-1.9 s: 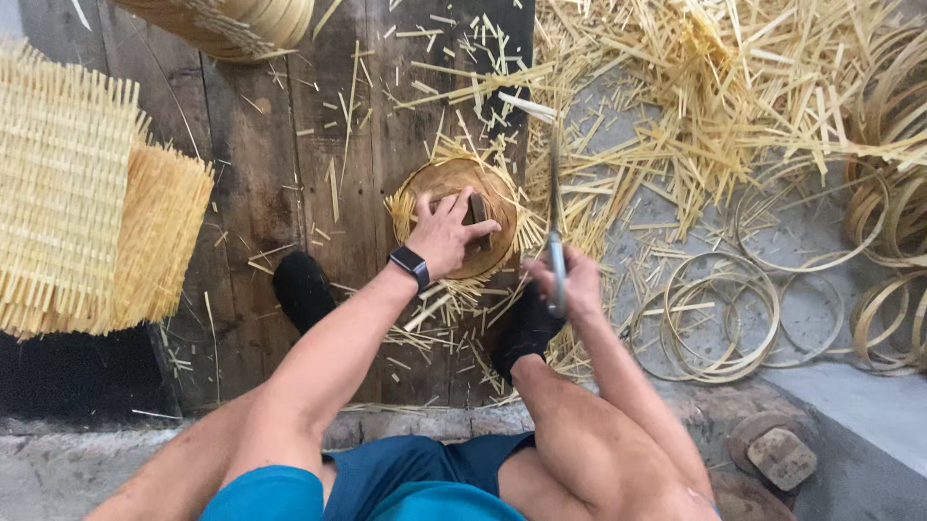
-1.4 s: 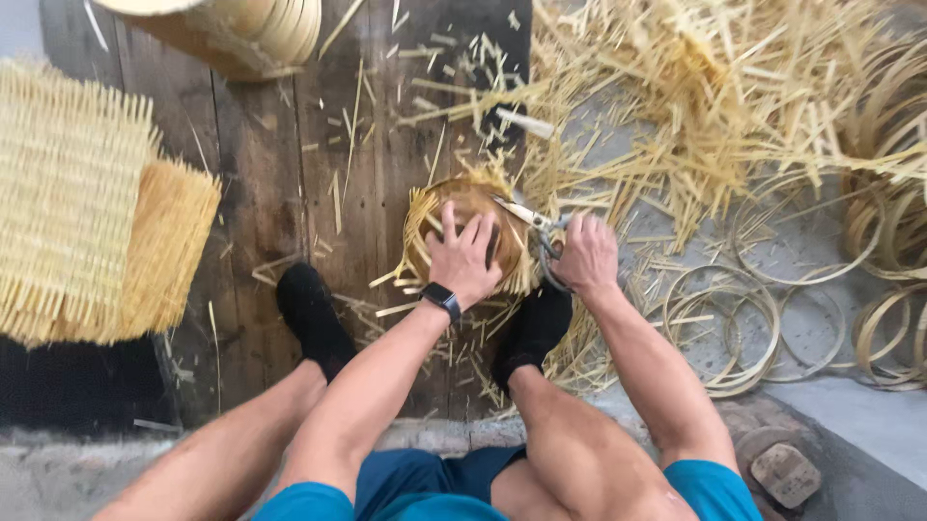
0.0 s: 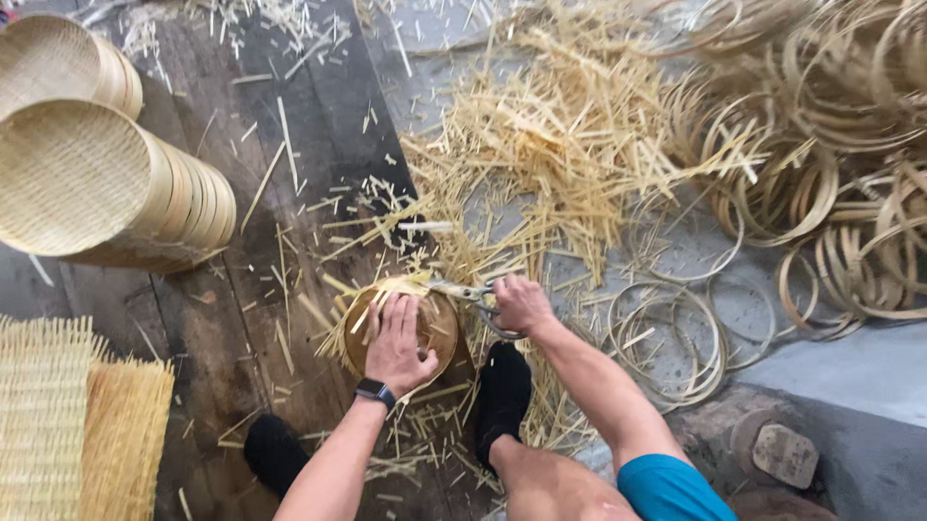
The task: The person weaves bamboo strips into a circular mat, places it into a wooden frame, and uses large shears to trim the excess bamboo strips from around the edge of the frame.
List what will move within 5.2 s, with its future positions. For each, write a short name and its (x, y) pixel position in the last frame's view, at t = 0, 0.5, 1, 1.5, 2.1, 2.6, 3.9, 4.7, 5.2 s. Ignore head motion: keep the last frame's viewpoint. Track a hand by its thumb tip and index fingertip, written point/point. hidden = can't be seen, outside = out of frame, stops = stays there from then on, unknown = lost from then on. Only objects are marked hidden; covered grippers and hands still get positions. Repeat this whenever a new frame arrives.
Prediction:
large metal shears: (478, 297) (479, 296) (490, 297) (470, 298) (483, 301) (475, 289) (473, 297) (538, 237) (538, 237)
round woven bamboo tray: (398, 331) (398, 326) (404, 330) (406, 334) (399, 333) (390, 328) (399, 334) (414, 341) (415, 341)
left hand: (432, 350)/(409, 294) (429, 337)/(383, 308) (415, 354)/(385, 298) (402, 362)/(408, 299) (427, 357)/(376, 299) (438, 349)/(384, 296) (403, 367)/(429, 315) (407, 289)/(400, 289) (363, 335)/(357, 338)
right hand: (490, 303)/(503, 290) (498, 307)/(503, 290) (501, 300)/(507, 284) (489, 303)/(493, 278) (484, 303)/(493, 287) (493, 301)/(502, 282) (491, 302)/(501, 289) (457, 312)/(461, 313) (462, 334)/(465, 334)

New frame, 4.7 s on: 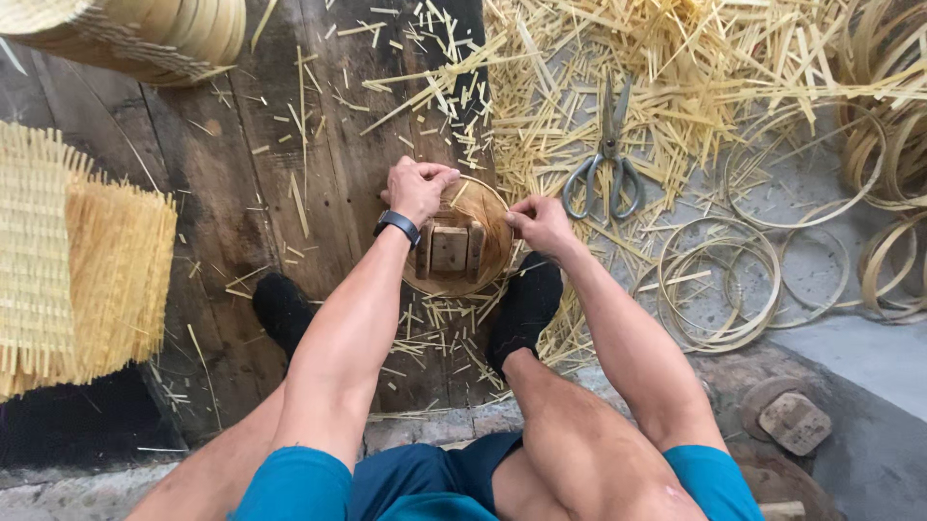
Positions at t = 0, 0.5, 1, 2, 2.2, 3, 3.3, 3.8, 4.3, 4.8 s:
round wooden mold with handle: (452, 239) (452, 239) (444, 243) (501, 207) (507, 199) (516, 203) (512, 217) (442, 215) stops
round woven bamboo tray: (452, 236) (452, 239) (443, 245) (509, 205) (529, 194) (400, 168) (379, 187) (449, 200) (487, 206) (483, 210)
left hand: (456, 175)/(447, 172) (396, 215)/(388, 216) (387, 235)/(388, 230) (446, 233)/(429, 192) (467, 182)/(451, 142) (349, 134)/(346, 127) (337, 132)/(341, 129) (347, 164)/(362, 165) (495, 207)/(452, 173) (445, 240)/(447, 197)
right hand: (507, 214)/(510, 215) (507, 241)/(509, 240) (505, 243)/(503, 241) (487, 223)/(519, 180) (473, 220)/(513, 172) (524, 222)/(525, 185) (559, 203)/(539, 190) (536, 217)/(540, 204) (531, 250)/(534, 243) (530, 252)/(532, 243)

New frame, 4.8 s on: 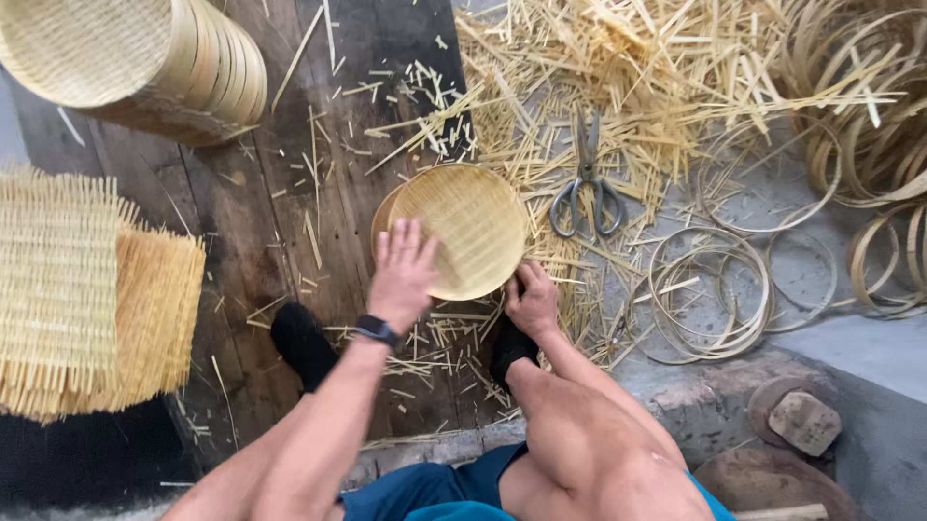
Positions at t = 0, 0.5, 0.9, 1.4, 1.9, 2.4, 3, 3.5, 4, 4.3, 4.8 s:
round woven bamboo tray: (458, 232) (420, 248) (352, 158) (29, 18) (38, 22) (91, 71) stops
square woven bamboo mat: (55, 285) (55, 285) (55, 285) (55, 285) (55, 285) (12, 275) outside (438, 229) (433, 231) (434, 225) (436, 211)
left hand: (432, 271)/(432, 233) (501, 270)/(480, 237) (351, 230)/(357, 214) (132, 107)/(136, 81) (133, 112)/(147, 93) (138, 294)/(20, 267) (23, 331)/outside (426, 299)/(411, 270) (391, 260)/(371, 238) (428, 298)/(445, 244) (445, 295)/(459, 237)
right hand: (511, 277)/(513, 269) (509, 272)/(509, 269) (511, 275)/(511, 273) (513, 273)/(513, 270) (514, 273)/(514, 270) (514, 271)/(515, 268) (515, 266)/(516, 263) (505, 243)/(507, 237) (498, 246)/(504, 239) (497, 243)/(504, 237) (651, 280)/(665, 273)

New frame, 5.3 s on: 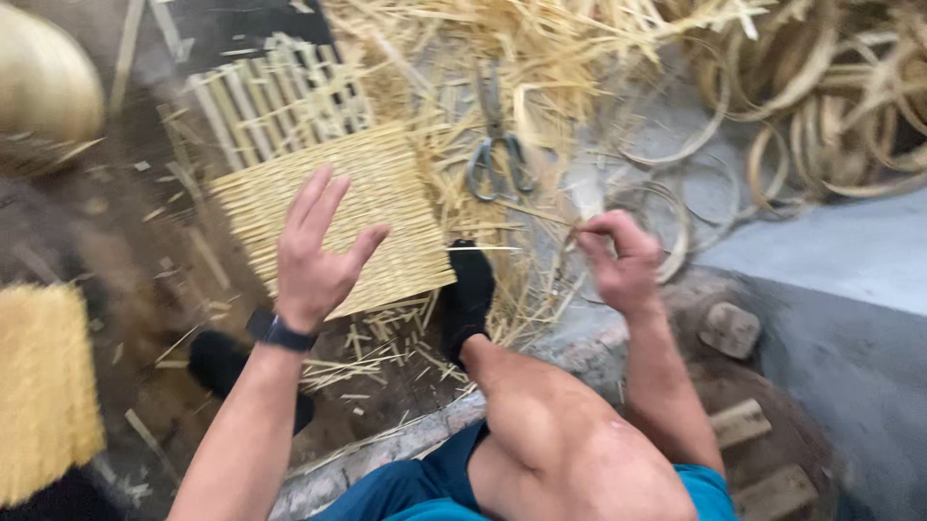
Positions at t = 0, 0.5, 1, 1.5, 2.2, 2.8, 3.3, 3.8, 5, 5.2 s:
thin bamboo hoop: (579, 217) (409, 275) (385, 291) (370, 255) (341, 230) (340, 231) (347, 230) (347, 235) (339, 215) (342, 219)
left hand: (384, 235)/(344, 182) (303, 233)/(325, 253) (251, 263)/(279, 277) (238, 241)/(264, 268) (272, 249)/(263, 241) (275, 250)/(266, 244) (284, 249)/(274, 248) (281, 252)/(272, 252) (309, 161)/(307, 156) (308, 163)/(308, 161)
right hand: (590, 235)/(592, 230) (475, 185)/(471, 213) (475, 205)/(445, 217) (433, 165)/(439, 203) (403, 205)/(408, 196) (400, 208)/(405, 199) (407, 208)/(413, 198) (409, 209)/(415, 201) (339, 278)/(305, 243) (338, 259)/(318, 213)

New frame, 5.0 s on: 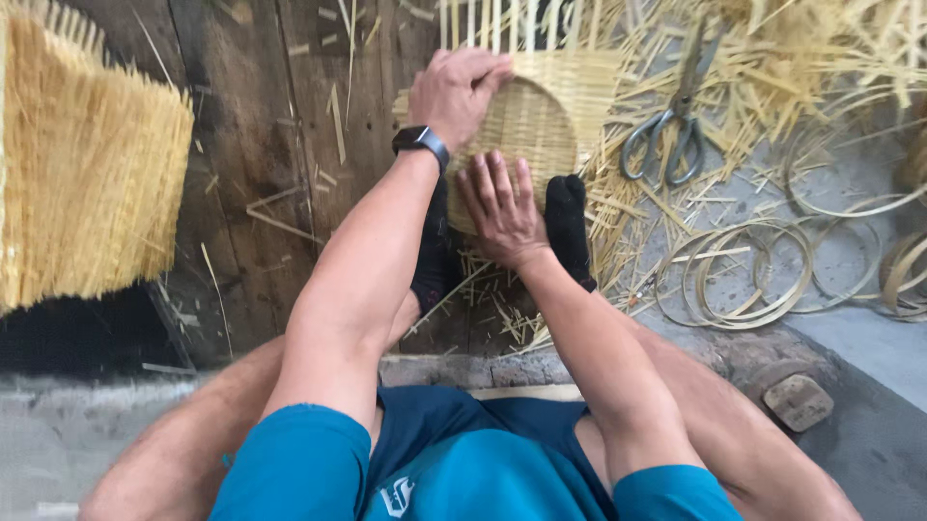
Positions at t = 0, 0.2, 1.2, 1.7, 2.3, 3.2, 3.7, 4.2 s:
large metal shears: (678, 111) (678, 111) (678, 111) (653, 133) (654, 178) (558, 179) (566, 171) (573, 164)
round wooden mold with handle: hidden hidden hidden (468, 185) (484, 157) (481, 182) (489, 182) (489, 184)
square woven bamboo mat: (510, 142) (505, 147) (538, 141) (472, 189) (485, 160) (479, 184) (489, 185) (490, 184)
thin bamboo hoop: (507, 152) (504, 156) (532, 134) hidden hidden hidden hidden hidden
left hand: (508, 78)/(503, 69) (503, 79)/(498, 74) (527, 135)/(518, 104) (427, 206)/(417, 184) (478, 203)/(495, 141) (512, 201)/(450, 142) (506, 219)/(484, 139) (494, 234)/(511, 145)
right hand: (471, 216)/(462, 168) (483, 198)/(488, 140) (826, 176)/(820, 189) (619, 191)/(661, 173) (620, 218)/(632, 206) (568, 206)/(597, 184) (575, 187)/(603, 184) (595, 177)/(613, 172)

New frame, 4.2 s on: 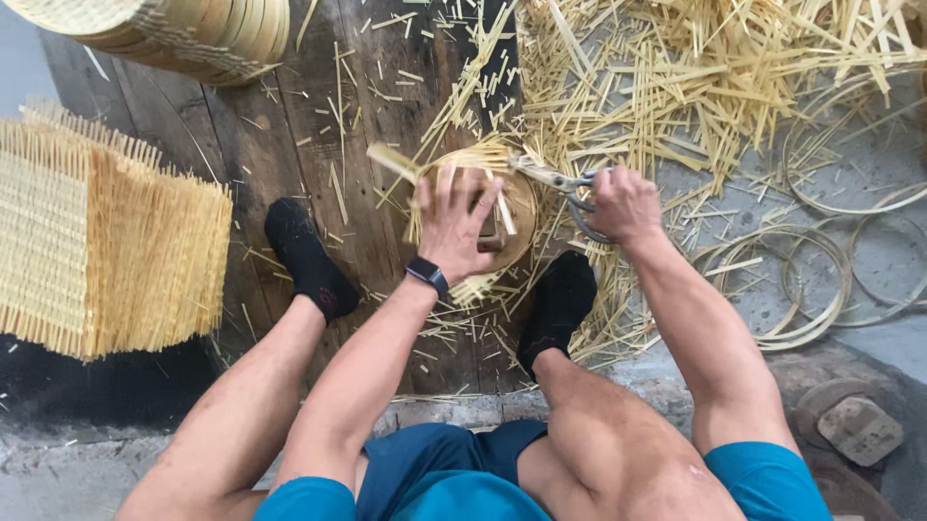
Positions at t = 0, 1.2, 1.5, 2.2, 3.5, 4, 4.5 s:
large metal shears: (565, 185) (552, 174) (571, 185) (543, 180) (549, 187) (632, 156) (627, 159)
left hand: (489, 258)/(486, 176) (505, 224)/(428, 189) (499, 241)/(443, 180) (479, 258)/(471, 177) (473, 252)/(490, 189) (472, 186)/(481, 181) (487, 174)/(480, 169)
right hand: (587, 194)/(606, 187) (579, 196)/(594, 176) (606, 195)/(612, 185) (561, 199)/(590, 185) (569, 204)/(595, 175) (619, 202)/(655, 175) (526, 224)/(529, 220)

